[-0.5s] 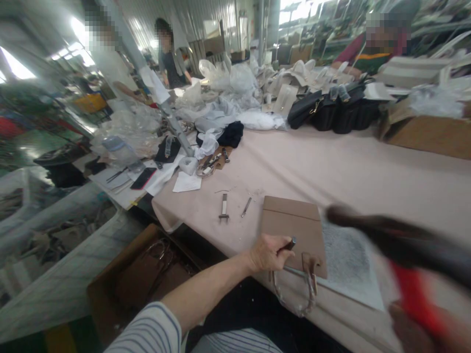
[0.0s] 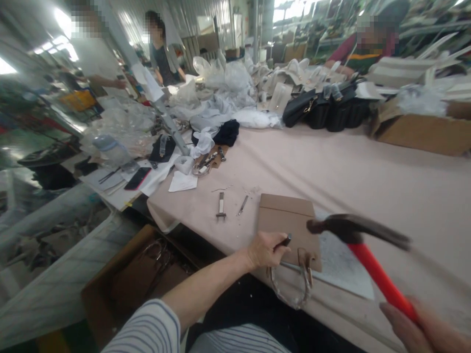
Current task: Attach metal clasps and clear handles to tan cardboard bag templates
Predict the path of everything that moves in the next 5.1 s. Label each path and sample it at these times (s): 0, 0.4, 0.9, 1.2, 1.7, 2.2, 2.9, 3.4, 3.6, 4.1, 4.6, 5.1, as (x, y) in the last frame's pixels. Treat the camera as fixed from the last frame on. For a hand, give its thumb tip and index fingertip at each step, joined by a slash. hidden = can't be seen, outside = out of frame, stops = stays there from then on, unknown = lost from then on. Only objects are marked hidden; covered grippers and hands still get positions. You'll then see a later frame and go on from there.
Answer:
flat steel chisel punch: (285, 241) (287, 240) (284, 247) (275, 240) (277, 236) (281, 238) (281, 236) (283, 238) (283, 238) (287, 237) stops
left hand: (289, 251)/(286, 249) (290, 250)/(292, 242) (287, 254)/(290, 251) (280, 242)/(281, 242) (283, 240)/(283, 239) (287, 241)/(287, 242) (289, 241)/(287, 240) (290, 242)/(288, 242) (290, 241)/(288, 240) (291, 242)/(292, 241) (289, 236)/(288, 234) (292, 241)/(290, 241)

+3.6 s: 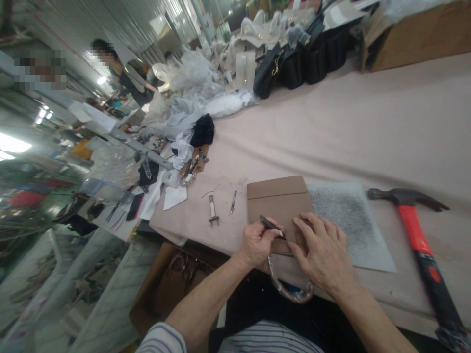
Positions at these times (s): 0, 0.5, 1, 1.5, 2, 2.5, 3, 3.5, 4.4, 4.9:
tan bag with wrapped handle: (280, 214) (280, 214) (280, 214) (280, 214) (280, 214) (280, 214) (280, 214) (280, 214) (280, 214) (284, 226)
flat steel chisel punch: (272, 227) (276, 224) (277, 220) (275, 223) (256, 219) (262, 224) (271, 228) (272, 230) (274, 231) (272, 235)
left hand: (279, 229)/(279, 227) (282, 229)/(283, 227) (281, 221)/(279, 219) (282, 227)/(280, 227) (264, 219)/(260, 217) (269, 225)/(266, 221) (277, 231)/(280, 229) (279, 233)/(282, 232) (281, 237)/(284, 234) (277, 234)/(277, 231)
right hand: (293, 237)/(296, 221) (294, 237)/(296, 220) (291, 238)/(295, 221) (293, 237)/(295, 221) (292, 238)/(295, 221) (292, 239)/(295, 221) (292, 239)/(295, 221) (292, 239)/(295, 221) (293, 239)/(295, 222) (315, 279)/(326, 262)

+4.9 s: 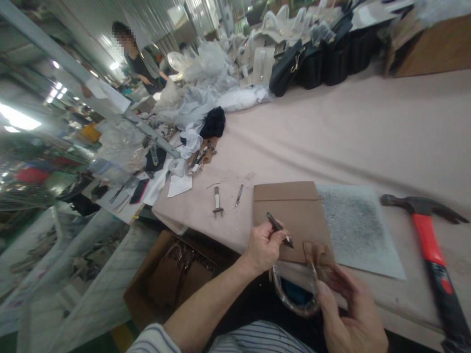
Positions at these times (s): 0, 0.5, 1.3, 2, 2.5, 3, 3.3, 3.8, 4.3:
tan bag with wrapped handle: (291, 222) (291, 228) (299, 234) (308, 243) (305, 241) (302, 240) (301, 241) (299, 241) (300, 235)
flat steel chisel punch: (279, 229) (279, 229) (279, 231) (284, 245) (284, 246) (284, 248) (285, 248) (284, 243) (286, 239)
left hand: (284, 229)/(284, 226) (285, 224)/(282, 227) (287, 226)/(282, 232) (299, 240)/(289, 242) (297, 245)/(287, 242) (297, 248)/(287, 243) (298, 249)/(288, 244) (297, 243)/(287, 239) (296, 240)/(289, 236)
right hand: (321, 276)/(333, 261) (298, 266)/(292, 267) (299, 276)/(310, 248) (309, 290)/(323, 255) (306, 287)/(318, 251) (305, 284)/(316, 249) (305, 284)/(314, 255) (302, 281)/(313, 265) (301, 271)/(311, 255)

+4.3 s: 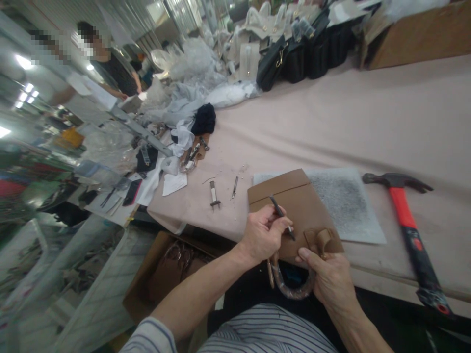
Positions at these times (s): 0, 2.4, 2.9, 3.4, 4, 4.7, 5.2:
tan bag with wrapped handle: (294, 216) (283, 195) stops
red-handled claw hammer: (403, 213) (344, 223) (372, 213) (398, 202) (389, 206) stops
flat steel chisel punch: (283, 219) (289, 209) (290, 207) (290, 207) (297, 206) (232, 181) hidden
thin steel hole punch: (235, 187) (235, 187) (235, 187) (235, 187) (235, 187) (235, 187) (239, 176)
left hand: (291, 219)/(285, 216) (291, 215)/(291, 213) (292, 215)/(290, 215) (292, 215)/(289, 216) (295, 214)/(292, 214) (228, 187)/(228, 182) (244, 178)/(242, 182)
right hand: (297, 246)/(306, 232) (372, 253)/(384, 256) unknown

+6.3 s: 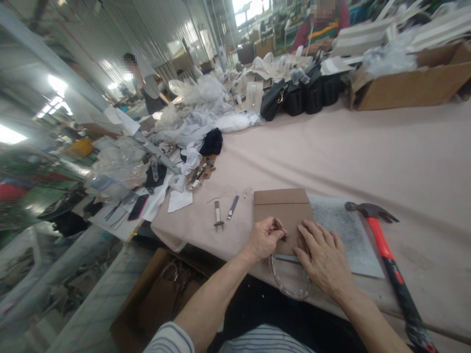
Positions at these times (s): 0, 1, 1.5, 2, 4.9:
tan bag with wrapped handle: (284, 221) (284, 221) (284, 221) (284, 221) (273, 247)
red-handled claw hammer: (381, 241) (391, 237) (367, 246) (344, 255) (341, 257)
thin steel hole punch: (280, 228) (285, 234) (286, 235) (286, 237) (227, 218)
left hand: (283, 233)/(282, 231) (287, 240)/(291, 242) (288, 241)/(291, 241) (287, 241)/(292, 238) (254, 272)/(255, 270)
right hand: (300, 245)/(299, 228) (383, 253)/(386, 268) unknown

